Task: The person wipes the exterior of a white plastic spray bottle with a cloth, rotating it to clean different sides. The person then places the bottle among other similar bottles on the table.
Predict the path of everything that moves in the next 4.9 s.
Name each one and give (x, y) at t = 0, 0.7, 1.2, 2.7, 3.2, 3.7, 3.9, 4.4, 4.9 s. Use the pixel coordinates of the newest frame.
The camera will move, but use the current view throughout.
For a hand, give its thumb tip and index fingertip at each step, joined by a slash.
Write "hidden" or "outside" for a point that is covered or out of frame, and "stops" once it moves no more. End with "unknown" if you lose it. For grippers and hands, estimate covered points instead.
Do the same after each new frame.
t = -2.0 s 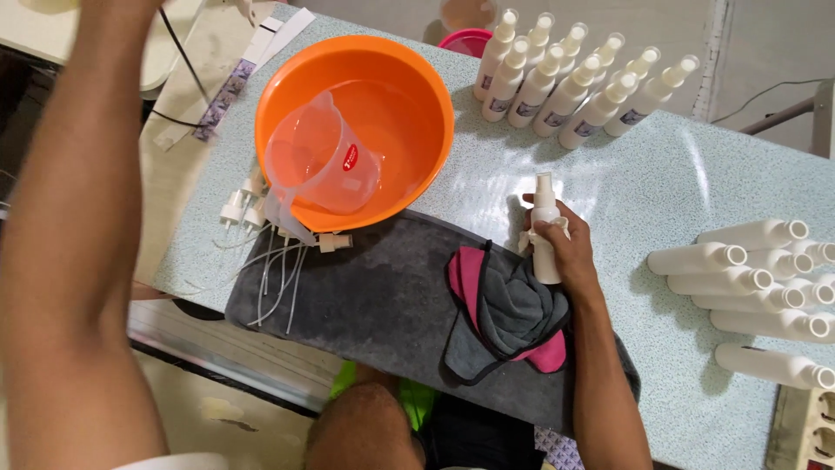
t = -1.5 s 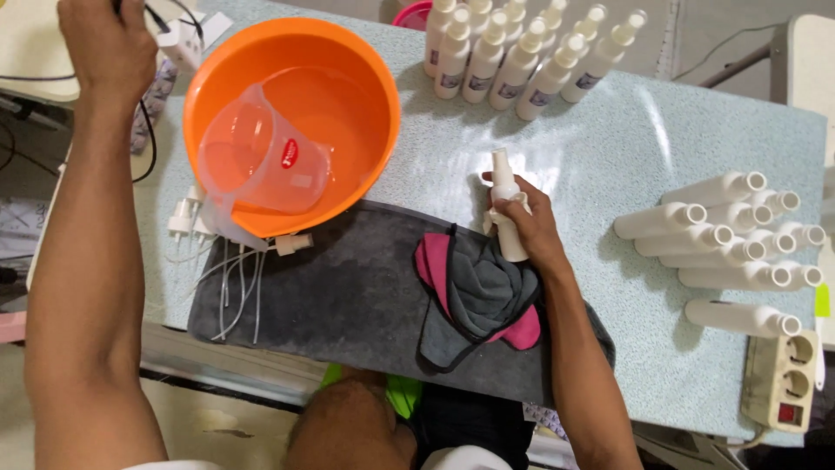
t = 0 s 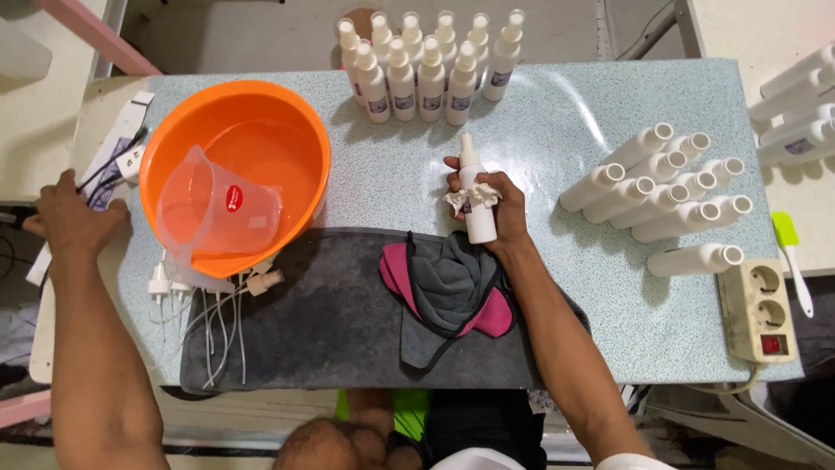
white spray bottle: (475, 193) (473, 189) (465, 189) (471, 193) (462, 202) (455, 200) (460, 188) (468, 184) (455, 196)
crumpled white tissue: (472, 198) (471, 194) (465, 195) (466, 188) (463, 185) (444, 171) (419, 155) (428, 152) (454, 174)
left hand: (116, 206)/(72, 173) (119, 199)/(82, 170) (112, 193)/(62, 166) (464, 187)/(458, 195) (474, 183)/(462, 185) (457, 173)/(440, 178) (426, 163)/(409, 171) (421, 160)/(429, 143) (459, 176)/(456, 165)
right hand: (480, 180)/(444, 163) (482, 175)/(447, 161) (469, 177)/(440, 160) (475, 152)/(447, 145) (467, 157)/(438, 160) (459, 165)/(445, 152) (469, 158)/(446, 156) (475, 156)/(449, 157) (463, 163)/(443, 164)

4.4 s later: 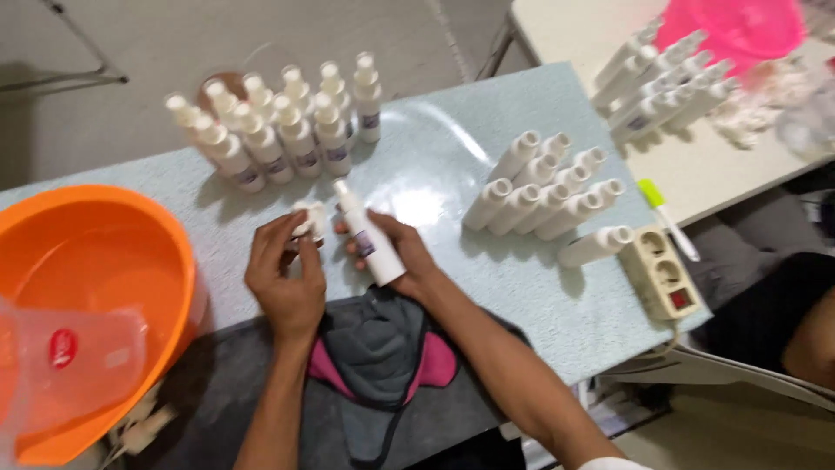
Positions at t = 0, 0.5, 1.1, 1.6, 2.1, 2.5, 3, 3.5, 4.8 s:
white spray bottle: (369, 236) (359, 253) (367, 222) (363, 226) (386, 217) (373, 230) (355, 258) (357, 264) (361, 263)
crumpled white tissue: (309, 222) (347, 237) (384, 240) (384, 245) (373, 267) (329, 237) (320, 240) (346, 248) (347, 238)
left hand: (304, 232)/(307, 212) (353, 237)/(346, 226) (386, 245)/(378, 237) (384, 248)/(376, 242) (380, 266)/(374, 255) (336, 236)/(326, 228) (338, 235)/(329, 238) (355, 241)/(344, 245) (356, 235)/(347, 236)
right hand: (368, 206)/(342, 214) (357, 217)/(336, 223) (387, 198)/(344, 214) (414, 191)/(344, 214) (418, 182)/(358, 187) (381, 203)/(346, 206) (352, 271)/(351, 224) (353, 230)/(332, 237) (380, 212)/(347, 236)

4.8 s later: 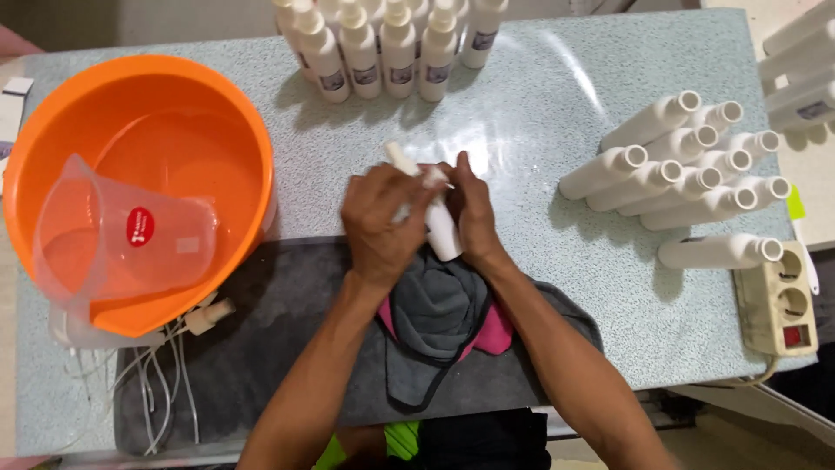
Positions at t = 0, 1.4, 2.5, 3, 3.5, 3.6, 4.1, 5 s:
white spray bottle: (431, 209) (437, 195) (430, 191) (475, 163) (474, 171) (472, 173) (492, 164) (494, 167)
crumpled white tissue: (429, 180) (403, 183) (412, 176) (471, 215) (487, 233) (482, 229) (458, 221) (458, 214)
left hand: (440, 179)/(430, 178) (414, 173)/(410, 171) (427, 178)/(419, 174) (475, 215)/(478, 209) (483, 232)/(485, 230) (479, 226)/(483, 226) (465, 220)/(461, 218) (470, 212)/(461, 201)
right hand: (466, 157)/(421, 176) (453, 151)/(407, 177) (457, 165)/(400, 177) (497, 141)/(453, 140) (493, 141)/(458, 145) (487, 141)/(455, 146) (517, 137)/(479, 137) (532, 138)/(482, 139)

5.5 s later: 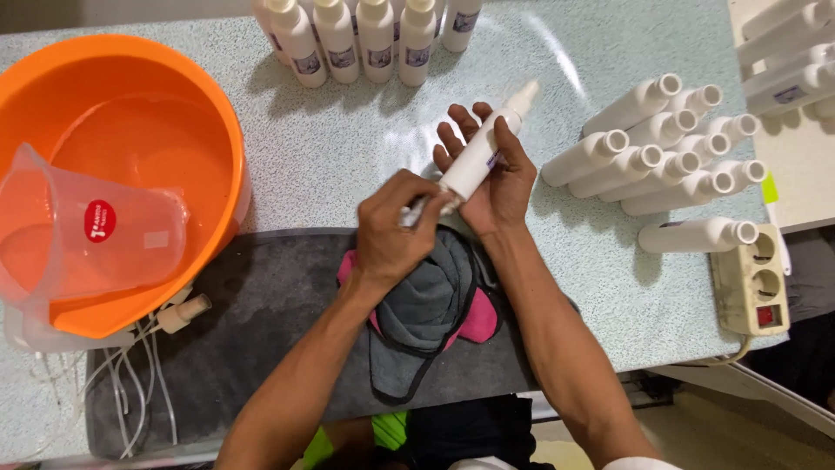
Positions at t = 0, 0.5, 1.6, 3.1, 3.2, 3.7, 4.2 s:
white spray bottle: (484, 148) (434, 174) (429, 188) (474, 154) (470, 153) (453, 167) (462, 160)
crumpled white tissue: (438, 204) (425, 188) (415, 182) (454, 215) (453, 215) (435, 203) (443, 208)
left hand: (447, 194)/(443, 194) (436, 175)/(431, 170) (420, 167)/(416, 174) (458, 201)/(451, 204) (458, 200)/(449, 206) (442, 179)/(436, 183) (452, 188)/(447, 193)
right hand: (501, 120)/(477, 108) (453, 131)/(398, 161) (455, 145)/(400, 168) (517, 117)/(430, 110) (501, 118)/(435, 101) (468, 121)/(407, 116) (482, 115)/(439, 93)

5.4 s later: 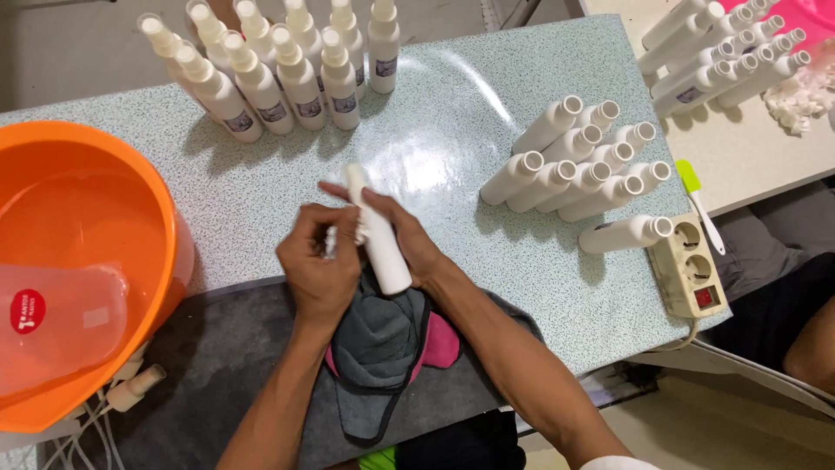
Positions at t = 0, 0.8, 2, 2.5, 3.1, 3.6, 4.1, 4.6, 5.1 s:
white spray bottle: (378, 235) (394, 219) (378, 231) (415, 194) (396, 208) (376, 233) (399, 195) (392, 201) (366, 224)
crumpled white tissue: (355, 232) (373, 237) (364, 234) (400, 253) (385, 244) (347, 218) (397, 249) (384, 244) (339, 216)
left hand: (352, 213)/(350, 220) (371, 219)/(371, 226) (364, 213)/(360, 221) (404, 234)/(395, 246) (388, 223)/(381, 233) (340, 203)/(340, 215) (398, 232)/(391, 242) (380, 225)/(372, 235) (323, 199)/(329, 209)
right hand: (365, 180)/(324, 183) (389, 173)/(333, 166) (360, 189)/(328, 180) (427, 147)/(381, 143) (398, 162)/(354, 161) (376, 197)/(346, 206) (410, 155)/(371, 159) (404, 164)/(366, 169) (365, 191)/(343, 187)

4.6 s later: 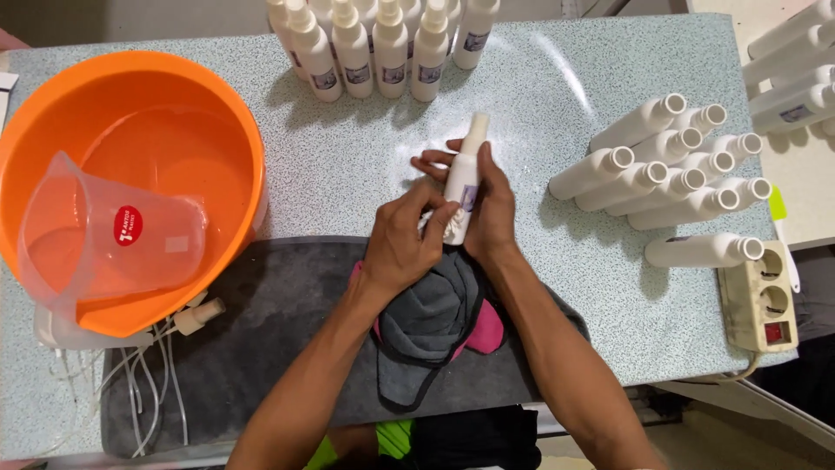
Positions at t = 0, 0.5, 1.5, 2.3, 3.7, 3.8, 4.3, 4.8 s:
white spray bottle: (463, 180) (432, 200) (444, 181) (439, 171) (446, 169) (448, 168) (447, 172) (452, 174)
crumpled white tissue: (451, 222) (413, 186) (422, 191) (431, 203) (442, 197) (443, 197) (438, 199) (435, 201)
left hand: (451, 202)/(441, 211) (400, 167)/(404, 178) (439, 186)/(428, 183) (450, 194)/(441, 186) (460, 194)/(450, 191) (462, 194)/(452, 191) (457, 194)/(447, 186) (457, 200)/(446, 188)
right hand: (483, 144)/(442, 144) (438, 166)/(414, 160) (452, 150)/(427, 140) (446, 153)/(433, 138) (459, 148)/(442, 132) (462, 146)/(441, 131) (466, 147)/(441, 132) (470, 145)/(442, 131)

